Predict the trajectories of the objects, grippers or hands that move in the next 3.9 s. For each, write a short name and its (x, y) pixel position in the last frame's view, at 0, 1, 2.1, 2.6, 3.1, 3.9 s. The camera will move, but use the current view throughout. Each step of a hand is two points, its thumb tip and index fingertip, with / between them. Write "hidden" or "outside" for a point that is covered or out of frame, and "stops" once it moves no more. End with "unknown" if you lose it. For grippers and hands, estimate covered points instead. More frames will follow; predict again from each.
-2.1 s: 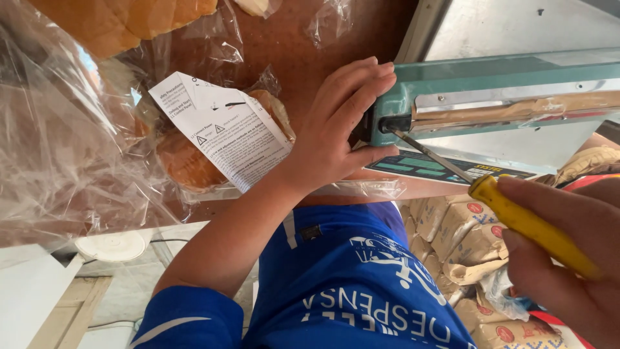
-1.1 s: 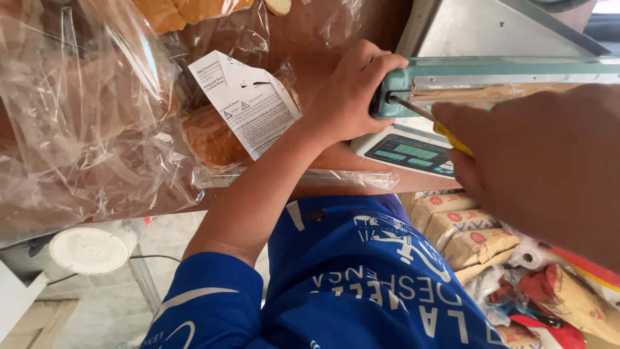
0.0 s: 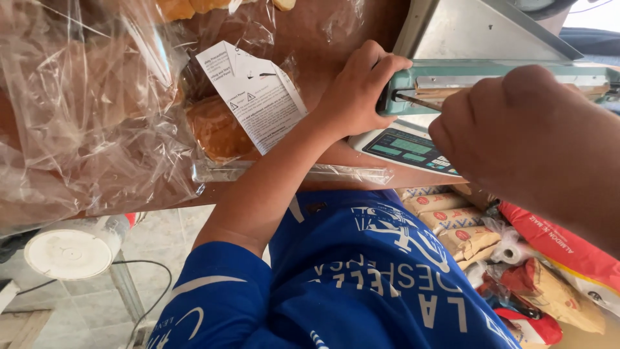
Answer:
yellow-handled screwdriver: (432, 107) (450, 128) (464, 122) (453, 120) (463, 113) (495, 111)
teal impulse heat sealer: (557, 78) (538, 86) (568, 85) (559, 84) (505, 85) (538, 82)
left hand: (392, 115)/(406, 65) (406, 126)/(414, 65) (429, 105)/(434, 103) (408, 122)/(414, 77) (399, 125)/(410, 73) (405, 121)/(407, 91)
right hand: (492, 122)/(498, 139) (482, 135)/(484, 134) (456, 130)/(512, 125) (441, 143)/(510, 116) (469, 120)/(499, 97) (497, 104)/(487, 88)

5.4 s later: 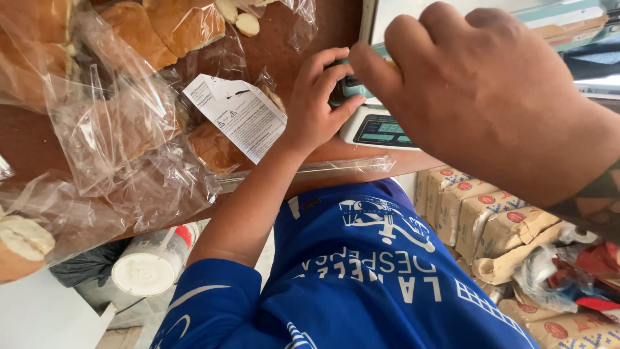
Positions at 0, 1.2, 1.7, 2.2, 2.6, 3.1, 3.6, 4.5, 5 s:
yellow-handled screwdriver: hidden (505, 99) (522, 142) (478, 148) (444, 163) (421, 148) (417, 144) (422, 134) (421, 128)
teal impulse heat sealer: (538, 29) (517, 44) (517, 49) (516, 47) (514, 48) (509, 46) (507, 43) (502, 39) (501, 38)
left hand: (361, 94)/(353, 69) (362, 82)/(360, 68) (375, 82)/(365, 69) (367, 80)/(367, 67) (366, 81)/(366, 66) (378, 87)/(391, 47) (376, 87)/(390, 47) (364, 98)/(373, 44) (365, 96)/(371, 50)
right hand: (411, 54)/(384, 48) (522, 116)/(532, 82) (534, 159)/(553, 137) (504, 158)/(492, 146) (459, 184)/(434, 167) (434, 165)/(414, 152) (430, 162)/(412, 150) (428, 134)/(406, 111) (421, 133)/(410, 114)

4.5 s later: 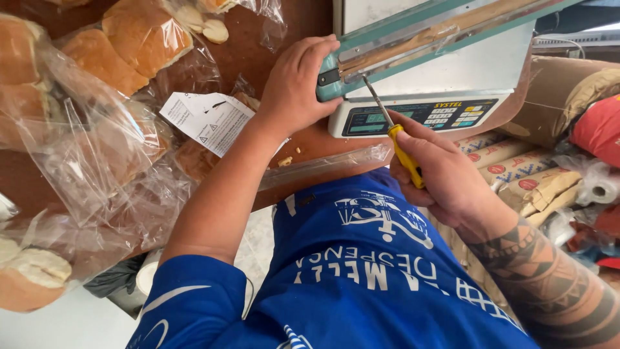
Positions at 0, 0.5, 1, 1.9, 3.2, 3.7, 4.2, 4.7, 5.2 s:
yellow-handled screwdriver: (397, 134) (396, 127) (403, 125) hidden (395, 122) (399, 117) (401, 122) (394, 120) (395, 117)
teal impulse heat sealer: (475, 19) (472, 18) (469, 16) (469, 7) (474, 14) (473, 14) (484, 13) (474, 10) (456, 12)
left hand: (339, 97)/(337, 43) (341, 95)/(337, 48) (339, 96)/(337, 47) (377, 87)/(382, 90) (350, 82)/(355, 25) (353, 87)/(360, 35) (392, 88)/(396, 89) (341, 78)/(341, 26) (341, 81)/(340, 29)
right hand: (402, 135)/(381, 110) (395, 134)/(386, 111) (408, 146)/(409, 124) (391, 141)/(396, 106) (403, 140)/(407, 131) (403, 131)/(401, 134) (409, 151)/(402, 120) (403, 139)/(401, 114) (398, 138)/(415, 126)

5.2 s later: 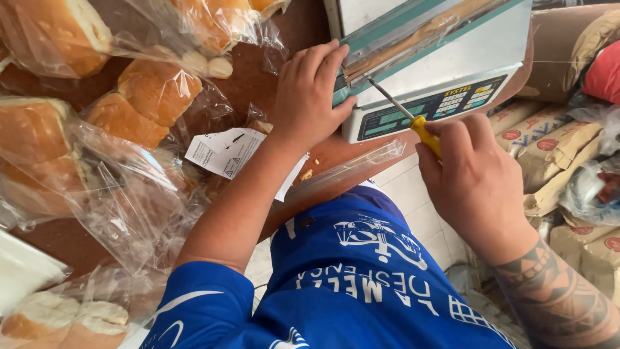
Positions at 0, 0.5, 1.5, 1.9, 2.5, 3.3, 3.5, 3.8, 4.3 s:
yellow-handled screwdriver: (418, 125) (418, 123) (397, 111) (417, 127) (411, 127) (405, 125) (413, 125) (417, 123) (424, 119)
teal impulse heat sealer: (460, 12) (458, 15) (459, 14) (461, 14) (465, 10) outside (470, 1) (470, 1) (459, 6)
left hand: (353, 95)/(347, 50) (353, 94)/(346, 51) (373, 80)/(369, 86) (372, 77)/(388, 49) (370, 71)/(377, 62) (371, 78)/(363, 84) (376, 87)/(376, 80) (375, 86)/(375, 87) (378, 94)/(380, 84)
right hand: (425, 145)/(440, 130) (418, 136)/(437, 139) (424, 128)/(419, 138) (438, 135)/(422, 137) (419, 157)/(421, 125) (392, 163)/(426, 133) (411, 153)/(434, 137) (409, 159)/(443, 127) (424, 143)/(443, 129)

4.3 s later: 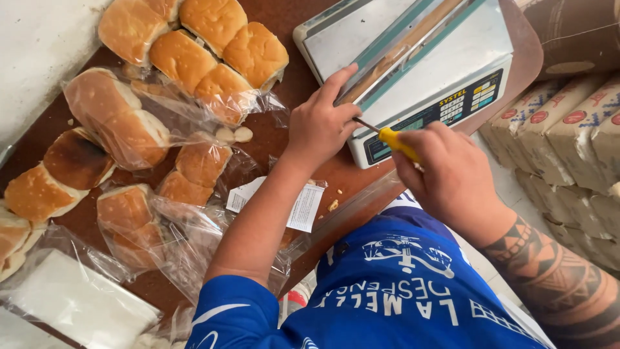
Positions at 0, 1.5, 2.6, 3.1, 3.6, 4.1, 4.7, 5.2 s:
yellow-handled screwdriver: (388, 137) (396, 131) (389, 142) (462, 143) (481, 117) (507, 74) (493, 63) (491, 68)
teal impulse heat sealer: (421, 31) (419, 36) (418, 34) (408, 39) (408, 39) (417, 25) (417, 27) (423, 25)
left hand: (359, 124)/(355, 116) (356, 119)/(348, 116) (360, 125)/(360, 114) (321, 137)/(316, 127) (384, 160)/(383, 148) (421, 64)/(424, 46) (418, 55)/(419, 23) (420, 51)/(423, 24)
right hand: (396, 157)/(408, 141) (409, 154)/(422, 119) (403, 161)/(401, 137) (496, 156)/(481, 143) (511, 144)/(493, 118) (541, 100)/(525, 67) (528, 86)/(511, 58) (527, 88)/(509, 64)

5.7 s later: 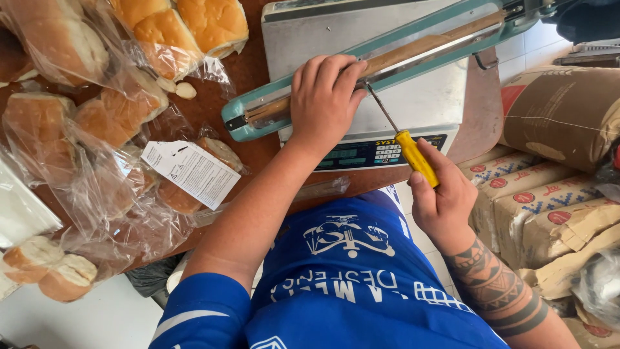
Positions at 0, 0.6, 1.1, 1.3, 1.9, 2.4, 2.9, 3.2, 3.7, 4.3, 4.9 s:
teal impulse heat sealer: (380, 64) (380, 65) (376, 66) (375, 65) (366, 65) stops
left hand: (361, 90)/(363, 66) (361, 96)/(364, 65) (352, 92)/(362, 65) (356, 95)/(366, 68) (389, 118)/(390, 112) (389, 124)/(389, 109) (394, 125)/(391, 110) (396, 124)/(392, 110) (395, 124)/(396, 108) (391, 118)/(393, 108) (390, 118)/(389, 111)
right hand: (419, 175)/(423, 145) (416, 161)/(415, 132) (401, 156)/(413, 138) (410, 160)/(412, 135) (401, 165)/(404, 141) (426, 165)/(426, 137) (401, 165)/(419, 138) (404, 173)/(414, 143) (408, 161)/(408, 143) (398, 167)/(420, 137) (406, 164)/(420, 142)

